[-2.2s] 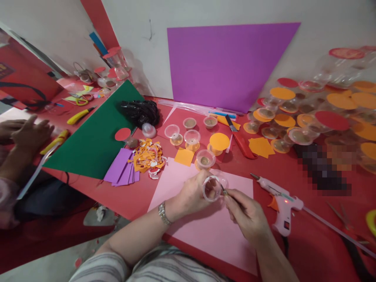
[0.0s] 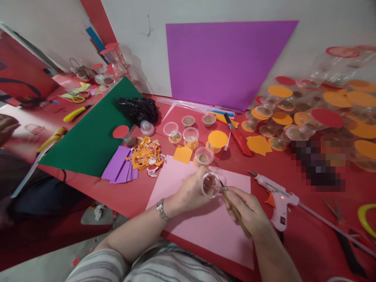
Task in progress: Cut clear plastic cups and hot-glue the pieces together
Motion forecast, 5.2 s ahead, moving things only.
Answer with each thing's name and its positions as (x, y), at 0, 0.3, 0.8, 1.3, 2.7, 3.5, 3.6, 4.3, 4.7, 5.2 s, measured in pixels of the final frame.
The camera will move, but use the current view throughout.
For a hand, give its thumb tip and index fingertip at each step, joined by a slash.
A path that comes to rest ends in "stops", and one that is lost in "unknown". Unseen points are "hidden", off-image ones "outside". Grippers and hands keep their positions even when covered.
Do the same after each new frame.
clear plastic cup piece: (211, 185) (209, 183) (212, 186) (211, 186) (214, 188) (214, 192) (216, 196) (217, 201) (217, 194) (216, 193)
wooden-handled craft knife: (236, 211) (234, 197) (233, 197) (237, 211) (234, 198) (239, 193) (238, 195) (237, 198) (239, 196) (241, 194)
left hand: (217, 189)/(213, 182) (215, 188)/(211, 178) (214, 189)/(211, 184) (218, 191)/(214, 182) (213, 191)/(212, 186) (222, 199)/(215, 185) (223, 206)/(218, 189) (217, 206)/(218, 193) (215, 206)/(221, 190) (214, 206)/(217, 190)
right hand: (225, 188)/(226, 207) (223, 192)/(219, 201) (222, 192)/(214, 193) (226, 188)/(228, 208) (223, 191)/(223, 206) (225, 191)/(226, 194) (220, 194)/(227, 197) (221, 193)/(232, 208) (226, 191)/(233, 207) (226, 190)/(232, 206)

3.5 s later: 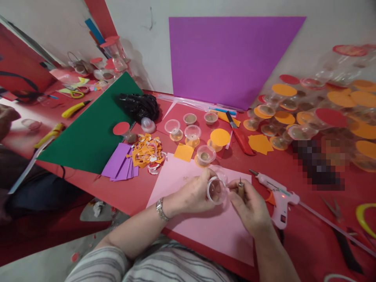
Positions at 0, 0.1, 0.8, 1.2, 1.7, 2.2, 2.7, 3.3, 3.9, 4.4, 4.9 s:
clear plastic cup piece: (216, 190) (218, 193) (219, 199) (219, 192) (217, 191) (218, 191) (217, 197) (215, 188) (213, 188) (213, 186) (215, 185)
wooden-handled craft knife: (241, 191) (240, 194) (239, 196) (241, 194) (242, 192) (238, 200) (241, 199) (246, 196) (245, 202) (247, 193) (247, 200)
left hand: (224, 197)/(217, 183) (224, 204)/(220, 187) (219, 204)/(220, 191) (216, 204)/(223, 188) (215, 204)/(219, 188) (222, 204)/(220, 188) (222, 216)/(221, 197) (220, 204)/(217, 187) (221, 205)/(217, 187) (220, 203)/(215, 185) (222, 201)/(221, 178)
right hand: (227, 189)/(227, 192) (222, 192)/(228, 195) (223, 191)/(233, 206) (227, 189)/(234, 205) (228, 188)/(234, 204) (223, 193)/(233, 210) (222, 200)/(236, 213) (228, 198)/(230, 203) (229, 192)/(229, 202) (230, 189)/(231, 195) (229, 190)/(231, 197)

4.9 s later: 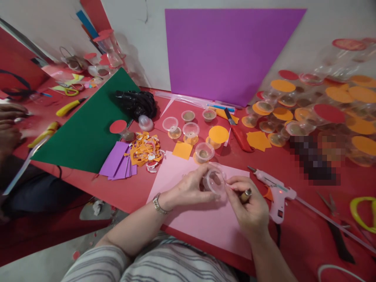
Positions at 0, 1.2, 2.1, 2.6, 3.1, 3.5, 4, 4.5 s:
clear plastic cup piece: (214, 182) (212, 184) (213, 187) (212, 185) (214, 190) (212, 184) (216, 190) (213, 185)
thin white tape backing strip: hidden (224, 187) (230, 184) (226, 182) (231, 183) (227, 179) (231, 182) (228, 178)
left hand: (221, 197)/(220, 175) (218, 197)/(216, 180) (219, 204)/(219, 186) (220, 199)/(218, 182) (219, 206)/(220, 188) (219, 200)/(219, 182) (225, 209)/(221, 187) (219, 201)/(218, 182)
right hand: (227, 187)/(229, 194) (223, 187)/(222, 190) (229, 186)/(229, 190) (224, 188)/(225, 187) (229, 187)/(228, 187) (224, 187)/(225, 185) (230, 187)/(229, 190) (225, 184)/(224, 185)

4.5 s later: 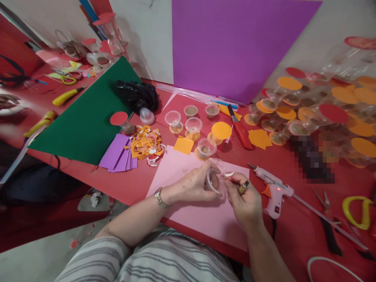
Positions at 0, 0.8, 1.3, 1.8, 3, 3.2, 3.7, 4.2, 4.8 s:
clear plastic cup piece: (213, 180) (217, 186) (216, 186) (218, 180) (144, 162) (146, 164) (194, 172) (233, 202) (245, 204)
wooden-handled craft knife: (243, 188) (244, 187) (246, 189) (250, 196) (266, 198) (230, 211) (228, 197) (283, 203) (283, 203)
left hand: (219, 196)/(219, 177) (220, 201)/(223, 180) (227, 209)/(225, 183) (228, 201)/(226, 177) (152, 165)/(147, 156) (156, 169)/(150, 159) (203, 178)/(200, 166) (239, 217)/(241, 201) (248, 219)/(252, 207)
right hand: (226, 180)/(224, 180) (229, 179)/(226, 183) (227, 180)/(229, 184) (231, 183)/(227, 182) (247, 185)/(237, 180) (225, 193)/(219, 189) (219, 187)/(216, 184) (278, 200)/(279, 196) (272, 196)/(272, 195)

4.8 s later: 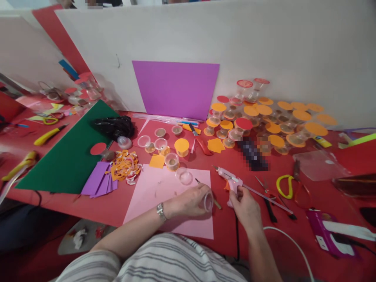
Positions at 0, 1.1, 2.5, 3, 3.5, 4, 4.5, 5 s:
clear plastic cup piece: (207, 201) (170, 194) (167, 173) (172, 176) (169, 176) (165, 171) (159, 166) (159, 166)
pink hot glue gun: (232, 181) (212, 169) (211, 171) (212, 169) (228, 184) (219, 179) (205, 175) (209, 183)
left hand: (210, 213)/(212, 202) (177, 196)/(175, 187) (175, 178)/(170, 165) (179, 179)/(174, 171) (177, 178)/(170, 168) (173, 177)/(168, 167) (166, 168)/(157, 160) (168, 166)/(160, 160)
right hand: (231, 191)/(233, 190) (214, 179)/(215, 177) (228, 178)/(231, 178) (213, 180)/(215, 179) (225, 187)/(227, 185) (206, 188)/(208, 181) (192, 184)/(195, 181) (199, 196)/(200, 193)

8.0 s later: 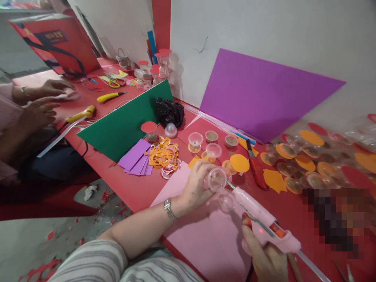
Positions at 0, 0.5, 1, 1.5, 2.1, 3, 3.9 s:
left hand: (221, 182)/(218, 173) (220, 181)/(216, 169) (223, 186)/(221, 172) (223, 186)/(221, 172) (224, 186)/(220, 174) (219, 184)/(214, 167) (218, 190)/(219, 174)
right hand: (244, 231)/(238, 228) (241, 230)/(236, 226) (239, 231)/(235, 227) (243, 225)/(238, 223) (241, 225)/(237, 223) (243, 224)/(239, 220) (246, 218)/(243, 222)

